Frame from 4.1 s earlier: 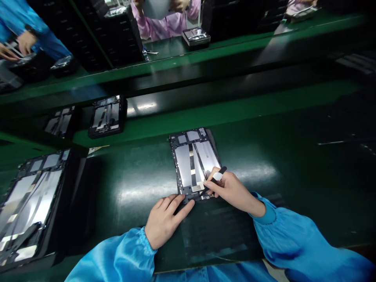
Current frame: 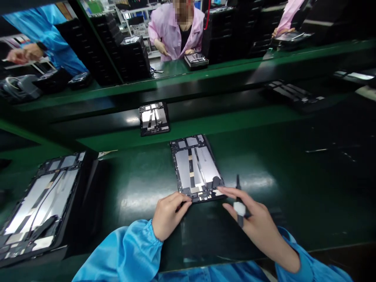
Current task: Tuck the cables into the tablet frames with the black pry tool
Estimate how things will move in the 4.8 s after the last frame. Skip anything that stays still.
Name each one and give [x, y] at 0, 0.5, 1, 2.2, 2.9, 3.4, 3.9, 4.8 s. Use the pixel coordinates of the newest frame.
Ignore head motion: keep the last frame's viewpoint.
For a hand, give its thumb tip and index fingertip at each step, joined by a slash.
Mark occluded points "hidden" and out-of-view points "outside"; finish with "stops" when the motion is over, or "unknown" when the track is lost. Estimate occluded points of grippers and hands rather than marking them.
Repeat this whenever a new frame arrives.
black pry tool with white tape: [240, 206] [204, 197] [200, 201] [218, 204] [213, 207] [228, 206] [213, 220] [201, 176]
left hand: [189, 203]/[192, 202] [188, 201]/[189, 198] [184, 206]/[188, 202] [180, 210]/[190, 200] [178, 211]/[188, 204] [183, 240]/[190, 231] [190, 262]/[198, 249] [184, 211]/[187, 206]
right hand: [224, 203]/[219, 189] [194, 196]/[189, 193] [196, 199]/[186, 192] [205, 201]/[198, 198] [202, 206]/[197, 205] [210, 207]/[208, 208] [200, 224]/[204, 229] [188, 185]/[195, 185]

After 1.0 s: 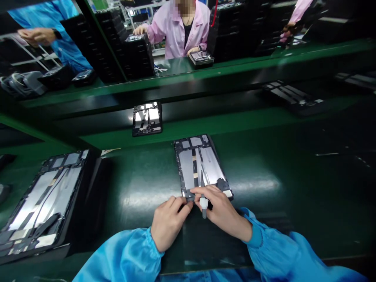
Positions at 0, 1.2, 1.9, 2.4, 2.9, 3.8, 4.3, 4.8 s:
black pry tool with white tape: [204, 203] [223, 207] [218, 210] [234, 210] [217, 223] [206, 177] stops
left hand: [188, 208]/[191, 203] [184, 212]/[193, 202] [181, 212]/[191, 205] [186, 242]/[194, 234] [193, 265]/[201, 252] [187, 213]/[191, 207] stops
right hand: [200, 200]/[190, 193] [209, 203]/[202, 200] [207, 208]/[201, 207] [214, 210]/[213, 210] [204, 227]/[208, 232] [193, 186]/[199, 186] stops

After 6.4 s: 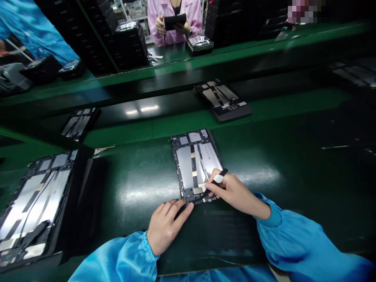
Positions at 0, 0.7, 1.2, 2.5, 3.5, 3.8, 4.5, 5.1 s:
black pry tool with white tape: [217, 179] [217, 181] [229, 167] [228, 127] [220, 238] [222, 216] [204, 205] [210, 205]
open tablet frame: [197, 165] [196, 165] [197, 169] [66, 129] stops
open tablet frame: [221, 98] [221, 98] [221, 98] [194, 122] [200, 176] [200, 172] [199, 168] [198, 167]
left hand: [182, 213]/[191, 204] [186, 211]/[196, 201] [181, 211]/[189, 203] [178, 136]/[176, 129] [187, 206]/[189, 196] [191, 201]/[193, 200] [187, 209]/[191, 204] [183, 212]/[193, 203]
right hand: [204, 184]/[208, 189] [203, 185]/[209, 189] [221, 165]/[224, 170] [217, 126]/[219, 120] [218, 244]/[208, 241] [210, 213]/[201, 209] [206, 202]/[194, 205] [202, 202]/[197, 203]

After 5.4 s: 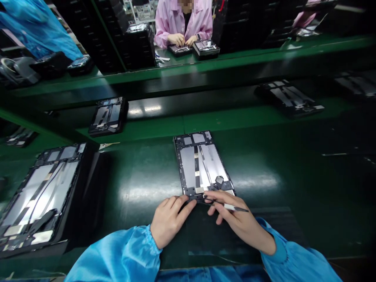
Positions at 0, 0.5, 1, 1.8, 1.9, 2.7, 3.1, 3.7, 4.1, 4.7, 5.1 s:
black pry tool with white tape: [227, 206] [233, 203] [222, 210] [214, 230] [212, 231] [207, 176] [205, 177] [206, 177] [205, 177] [219, 181] [220, 181]
left hand: [187, 209]/[194, 201] [185, 209]/[194, 201] [184, 210]/[193, 203] [193, 271]/[200, 255] [193, 269]/[200, 253] [186, 208]/[191, 204] [186, 208]/[191, 204] [187, 208]/[191, 204] [186, 209]/[192, 204] [182, 207]/[193, 203] [183, 207]/[196, 201]
right hand: [215, 203]/[204, 196] [219, 200]/[213, 199] [209, 208]/[202, 206] [201, 236]/[206, 240] [198, 236]/[203, 240] [194, 184]/[200, 186] [193, 184]/[198, 187] [193, 184]/[198, 186] [194, 184]/[198, 187] [206, 184]/[210, 191] [207, 184]/[211, 189]

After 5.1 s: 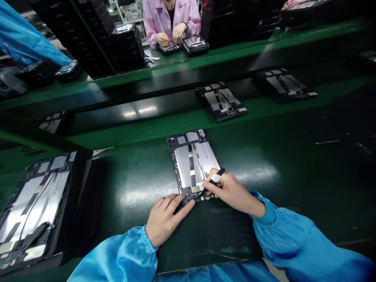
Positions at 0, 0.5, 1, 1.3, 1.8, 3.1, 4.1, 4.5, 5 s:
black pry tool with white tape: [214, 179] [214, 180] [221, 165] [220, 155] [222, 113] [227, 229] [205, 200] [206, 199] [231, 203]
open tablet frame: [194, 164] [196, 162] [190, 165] [154, 120] [102, 111] stops
open tablet frame: [222, 102] [222, 102] [222, 102] [222, 102] [197, 101] [203, 169] [201, 163] stops
left hand: [180, 208]/[192, 201] [185, 208]/[195, 199] [191, 208]/[193, 198] [162, 148]/[163, 140] [183, 129]/[185, 116] [190, 197]/[193, 198] [190, 203]/[192, 202] [182, 209]/[192, 201] [185, 208]/[194, 199]
right hand: [202, 183]/[206, 188] [202, 183]/[207, 189] [212, 161]/[209, 167] [212, 149]/[203, 147] [220, 110]/[220, 108] [221, 227]/[207, 223] [206, 200]/[192, 194] [205, 198]/[192, 191] [216, 199]/[204, 192]

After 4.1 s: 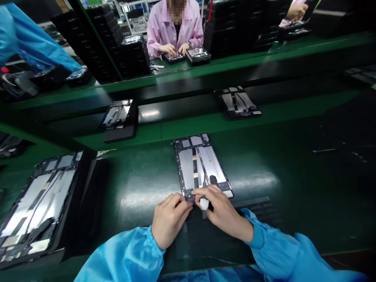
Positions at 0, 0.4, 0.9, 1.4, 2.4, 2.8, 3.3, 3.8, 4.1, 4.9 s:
black pry tool with white tape: [204, 203] [205, 202] [229, 206] [225, 205] [224, 211] [217, 206] [214, 210] [223, 203] [206, 178] [204, 179]
left hand: [190, 206]/[191, 205] [182, 211]/[191, 204] [184, 211]/[193, 202] [184, 210]/[193, 203] [184, 222]/[191, 214] [191, 241]/[196, 229] [195, 251]/[199, 236] [194, 247]/[198, 234] [185, 213]/[190, 207] [184, 212]/[189, 206]
right hand: [205, 203]/[192, 196] [204, 201]/[191, 193] [214, 201]/[203, 194] [212, 201]/[209, 204] [209, 209]/[205, 209] [203, 210]/[203, 215] [202, 215]/[206, 218] [205, 205]/[209, 211] [191, 185]/[199, 187] [192, 187]/[197, 189]

